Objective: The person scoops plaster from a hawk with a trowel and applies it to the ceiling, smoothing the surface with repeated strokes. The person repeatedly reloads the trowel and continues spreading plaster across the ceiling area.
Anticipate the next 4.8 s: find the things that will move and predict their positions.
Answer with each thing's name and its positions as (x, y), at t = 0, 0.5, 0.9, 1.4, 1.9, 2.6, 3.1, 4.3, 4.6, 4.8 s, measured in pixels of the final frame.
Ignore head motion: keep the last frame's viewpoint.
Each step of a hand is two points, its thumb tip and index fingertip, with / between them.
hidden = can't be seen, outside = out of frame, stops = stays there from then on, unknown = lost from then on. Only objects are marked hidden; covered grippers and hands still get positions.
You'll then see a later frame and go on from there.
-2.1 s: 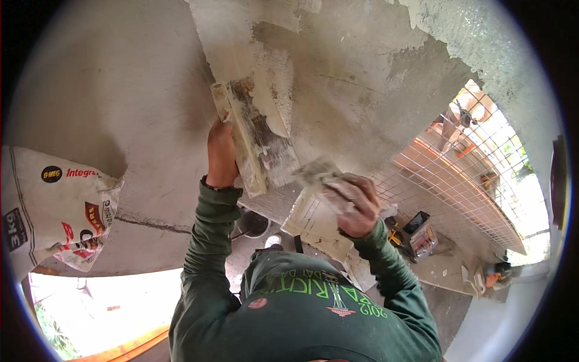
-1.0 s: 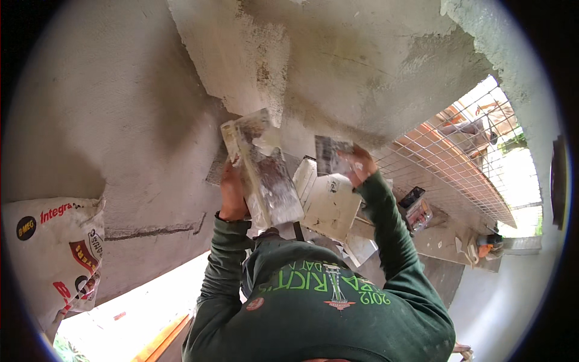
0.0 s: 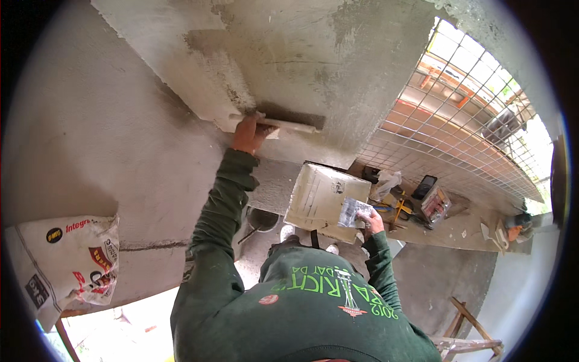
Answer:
large rectangular plastering trowel: (274, 123) (237, 111) (251, 132) (189, 59) (221, 167) (240, 177) (250, 137) (215, 108) (189, 50) (204, 86)
small metal putty scraper: (355, 213) (351, 210) (353, 216) (350, 197) (252, 163) (262, 134) (349, 193) (351, 211) (348, 206) (345, 165)
left hand: (262, 119)/(264, 118) (199, 107)/(211, 101) (243, 137)/(235, 130) (170, 76)/(164, 62) (199, 156)/(200, 138) (218, 172)/(219, 156) (247, 135)/(239, 130) (210, 108)/(199, 99) (161, 39)/(167, 38) (175, 89)/(167, 73)
right hand: (357, 213)/(357, 206) (355, 210)/(355, 202) (356, 217)/(357, 211) (353, 197)/(353, 190) (269, 179)/(252, 169) (276, 125)/(265, 120) (354, 194)/(352, 185) (355, 210)/(355, 203) (353, 206)/(351, 202) (350, 172)/(351, 163)

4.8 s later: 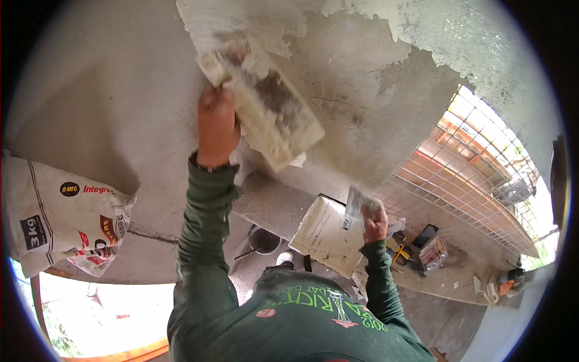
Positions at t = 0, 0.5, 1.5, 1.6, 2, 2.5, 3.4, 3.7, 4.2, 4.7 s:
large rectangular plastering trowel: (262, 101) (242, 156) (264, 63) (291, 58) (287, 138) (260, 150) (339, 74) (227, 21) (259, 176) (255, 218)
small metal putty scraper: (360, 203) (267, 143) (399, 225) (400, 224) (334, 184) (270, 51) (398, 213) (390, 235) (362, 244) (369, 238)
left hand: (237, 95)/(233, 79) (228, 147)/(230, 128) (286, 76)/(264, 61) (314, 75)/(288, 52) (258, 128)/(262, 116) (243, 140)/(247, 131) (356, 104)/(341, 55) (243, 31)/(219, 14) (251, 174)/(245, 161) (245, 210)/(244, 204)
right hand: (364, 209)/(366, 201) (281, 164)/(262, 146) (402, 229)/(406, 228) (403, 228)/(407, 227) (347, 202)/(343, 189) (271, 71)/(270, 55) (400, 218)/(404, 215) (392, 238)/(396, 231) (363, 241)/(367, 240) (364, 240)/(366, 240)

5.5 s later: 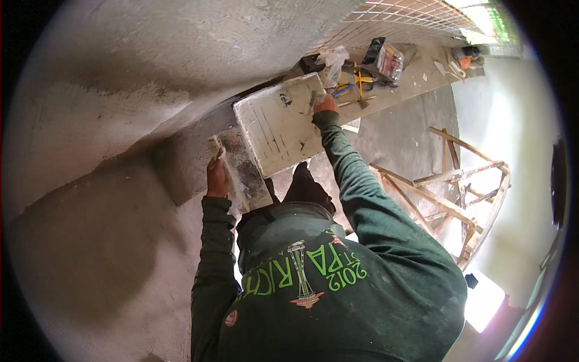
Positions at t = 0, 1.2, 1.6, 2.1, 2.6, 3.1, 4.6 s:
small metal putty scraper: (318, 100) (301, 114) (300, 106) (302, 95) (291, 105) (284, 115) (306, 93)
left hand: (222, 151)/(224, 145) (235, 156)/(233, 141) (233, 164)/(231, 141) (236, 165)/(232, 141) (219, 179)/(220, 158) (213, 178)/(210, 158) (222, 174)/(217, 156)
right hand: (315, 101)/(320, 97) (304, 113)/(309, 119) (302, 101)/(305, 108) (299, 93)/(306, 94) (299, 112)/(296, 106) (288, 117)/(284, 109) (306, 100)/(308, 97)

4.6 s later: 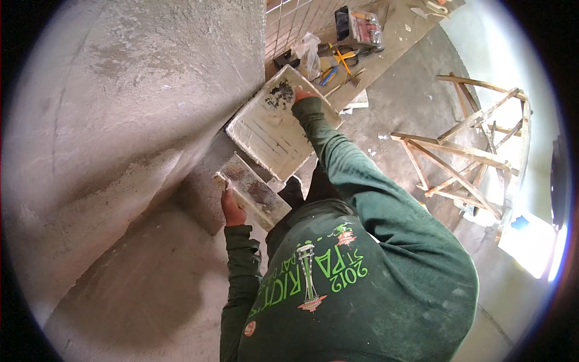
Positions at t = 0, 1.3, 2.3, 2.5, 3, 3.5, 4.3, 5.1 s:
large rectangular plastering trowel: (253, 191) (251, 195) (247, 200) (250, 199) (248, 198) (248, 203) (247, 204) (249, 199)
small metal putty scraper: (295, 91) (287, 88) (278, 105) (276, 126) (276, 131) (299, 100) (293, 97) (267, 137)
left hand: (241, 195)/(231, 180) (240, 197)/(233, 183) (236, 205)/(229, 195) (237, 208)/(229, 194) (236, 206)/(231, 197) (236, 208)/(233, 200) (237, 209)/(228, 197) (239, 205)/(234, 195)
right hand: (297, 98)/(298, 94) (286, 98)/(285, 96) (281, 113)/(280, 108) (279, 128)/(272, 121) (282, 134)/(275, 129) (294, 110)/(293, 101) (287, 104)/(287, 101) (267, 141)/(266, 135)

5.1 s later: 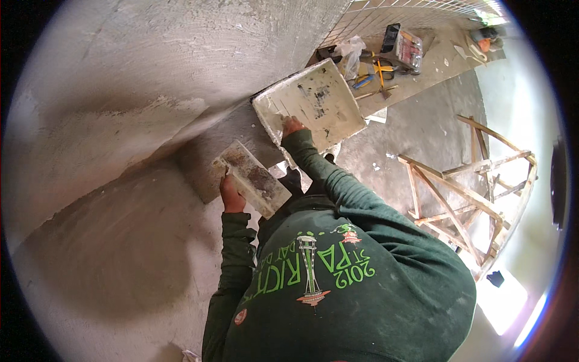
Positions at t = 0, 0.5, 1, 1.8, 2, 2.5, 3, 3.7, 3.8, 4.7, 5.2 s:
large rectangular plastering trowel: (252, 179) (255, 179) (259, 174) (351, 137) (365, 143) (358, 146) (265, 127) (216, 109) (205, 106) hidden (259, 103)
small metal putty scraper: (287, 122) (286, 121) (294, 124) (364, 109) (385, 121) (387, 121) (371, 101) (364, 103) (361, 99) (355, 91) (382, 103)
left hand: (240, 183)/(237, 171) (243, 183)/(238, 169) (250, 175)/(246, 166) (311, 120)/(324, 106) (331, 124)/(339, 111) (323, 130)/(334, 116) (249, 142)/(247, 130) (200, 122)/(200, 112) (195, 122)/(192, 111) unknown
right hand: (286, 126)/(286, 119) (284, 129)/(287, 124) (292, 124)/(292, 121) (385, 110)/(378, 105) (399, 120)/(396, 116) (401, 126)/(399, 121) (381, 105)/(373, 99) (370, 105)/(366, 101) (366, 103)/(362, 98) (358, 95)/(356, 89) (387, 107)/(383, 102)

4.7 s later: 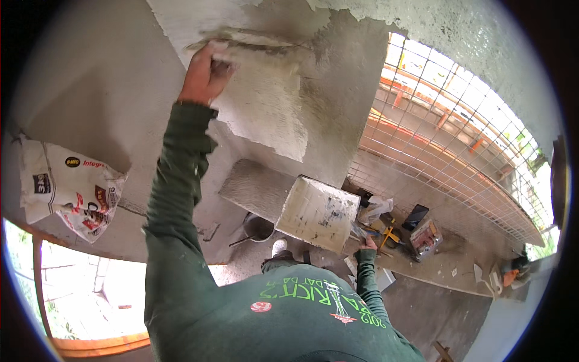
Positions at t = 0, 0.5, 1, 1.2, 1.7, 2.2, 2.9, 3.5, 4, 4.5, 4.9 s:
large rectangular plastering trowel: (242, 44) (302, 174) (308, 140) (308, 110) (296, 170) (303, 129) (272, 99) (254, 137) (244, 141) (231, 145) (248, 162)
small metal putty scraper: (360, 234) (368, 254) (363, 257) (365, 247) (373, 257) (369, 247) (369, 238) (272, 174) (249, 141) (239, 111) (276, 145)
left hand: (216, 48)/(226, 46) (289, 172)/(295, 168) (293, 126)/(299, 127) (281, 93)/(289, 96) (282, 165)/(287, 162) (290, 119)/(296, 122) (241, 90)/(252, 83) (232, 127)/(240, 117) (227, 134)/(231, 118) (217, 145)/(218, 124) (232, 150)/(240, 138)
right hand: (360, 237)/(362, 234) (369, 258)/(370, 254) (363, 260)/(364, 259) (365, 253)/(366, 252) (373, 262)/(375, 259) (368, 254)/(369, 252) (369, 245)/(373, 239) (292, 193)/(277, 176) (262, 156)/(248, 134) (247, 127)/(245, 113) (283, 142)/(283, 146)

